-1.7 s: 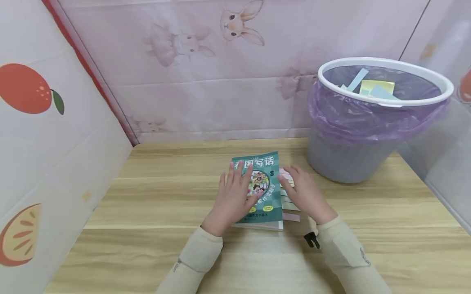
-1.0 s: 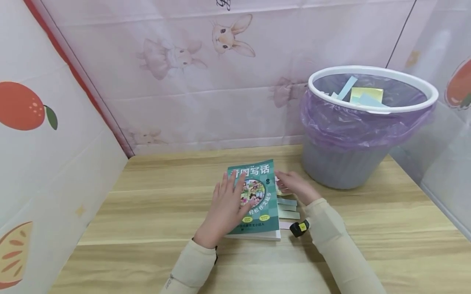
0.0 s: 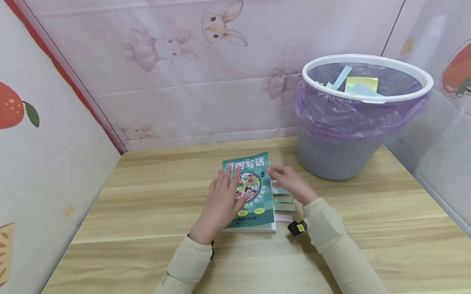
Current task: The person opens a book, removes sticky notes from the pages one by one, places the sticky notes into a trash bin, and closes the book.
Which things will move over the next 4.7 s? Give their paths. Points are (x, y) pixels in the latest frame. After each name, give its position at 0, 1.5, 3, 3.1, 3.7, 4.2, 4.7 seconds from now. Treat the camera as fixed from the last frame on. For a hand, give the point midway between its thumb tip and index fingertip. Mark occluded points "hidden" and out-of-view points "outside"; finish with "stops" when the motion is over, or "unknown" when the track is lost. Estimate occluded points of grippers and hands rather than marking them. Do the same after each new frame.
green paperback book: (248, 192) (247, 191) (221, 192) (220, 193) (227, 194) stops
right hand: (264, 168) (265, 174) (245, 232) (247, 228) (251, 221) (275, 182) (272, 180)

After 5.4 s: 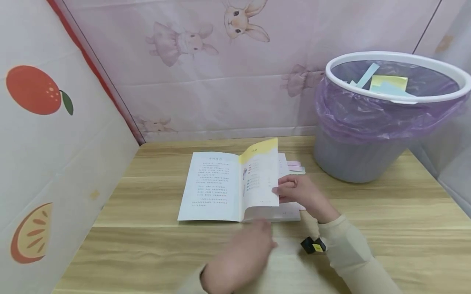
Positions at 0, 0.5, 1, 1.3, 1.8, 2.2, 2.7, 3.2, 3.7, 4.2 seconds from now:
left hand: (265, 234) (258, 212) (246, 209) (242, 208) (249, 207) stops
right hand: (271, 187) (251, 194) (274, 215) (274, 215) (275, 213) (271, 193) (255, 188) (256, 183) (264, 181) (273, 179)

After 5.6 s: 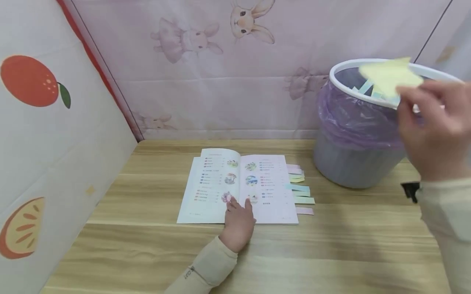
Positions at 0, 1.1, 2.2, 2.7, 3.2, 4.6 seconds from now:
right hand: (397, 93) (334, 130) (288, 187) (289, 188) (289, 184) (391, 87)

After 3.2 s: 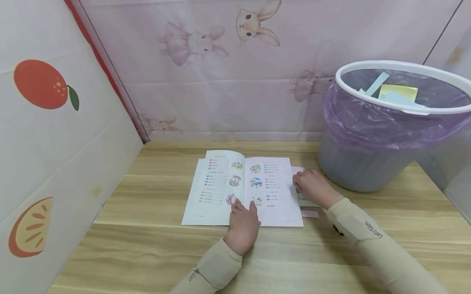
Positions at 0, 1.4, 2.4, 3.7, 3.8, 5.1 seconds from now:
left hand: (252, 212) (252, 212) (252, 213) (268, 249) (277, 244) (242, 214)
right hand: (294, 187) (398, 88) (285, 175) (257, 182) (248, 184) (266, 200)

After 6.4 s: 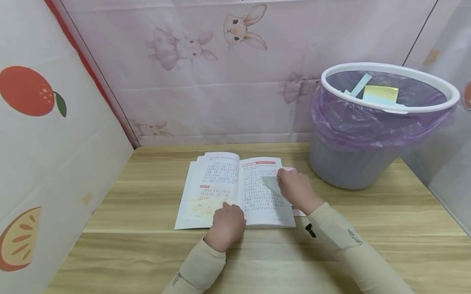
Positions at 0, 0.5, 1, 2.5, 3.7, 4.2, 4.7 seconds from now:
pale green square sticky note: (272, 185) (279, 178) (287, 174) hidden hidden hidden hidden
pink sticky strip: (285, 174) (285, 174) (285, 174) (285, 174) (283, 172) (281, 170) (282, 164)
right hand: (276, 180) (284, 171) (293, 165) unknown

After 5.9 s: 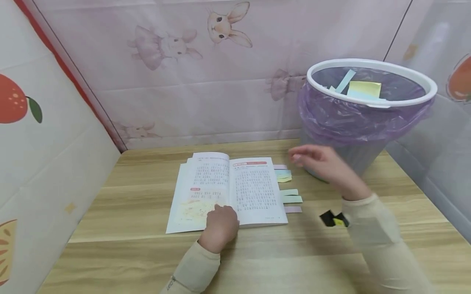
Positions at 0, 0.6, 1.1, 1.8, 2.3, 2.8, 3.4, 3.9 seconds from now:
left hand: (228, 219) (229, 216) (228, 216) (229, 217) (259, 239) (244, 206) (228, 205) (232, 211)
right hand: (289, 155) (271, 173) (272, 180) (275, 178) (259, 186) (238, 190) (259, 186) (249, 182)

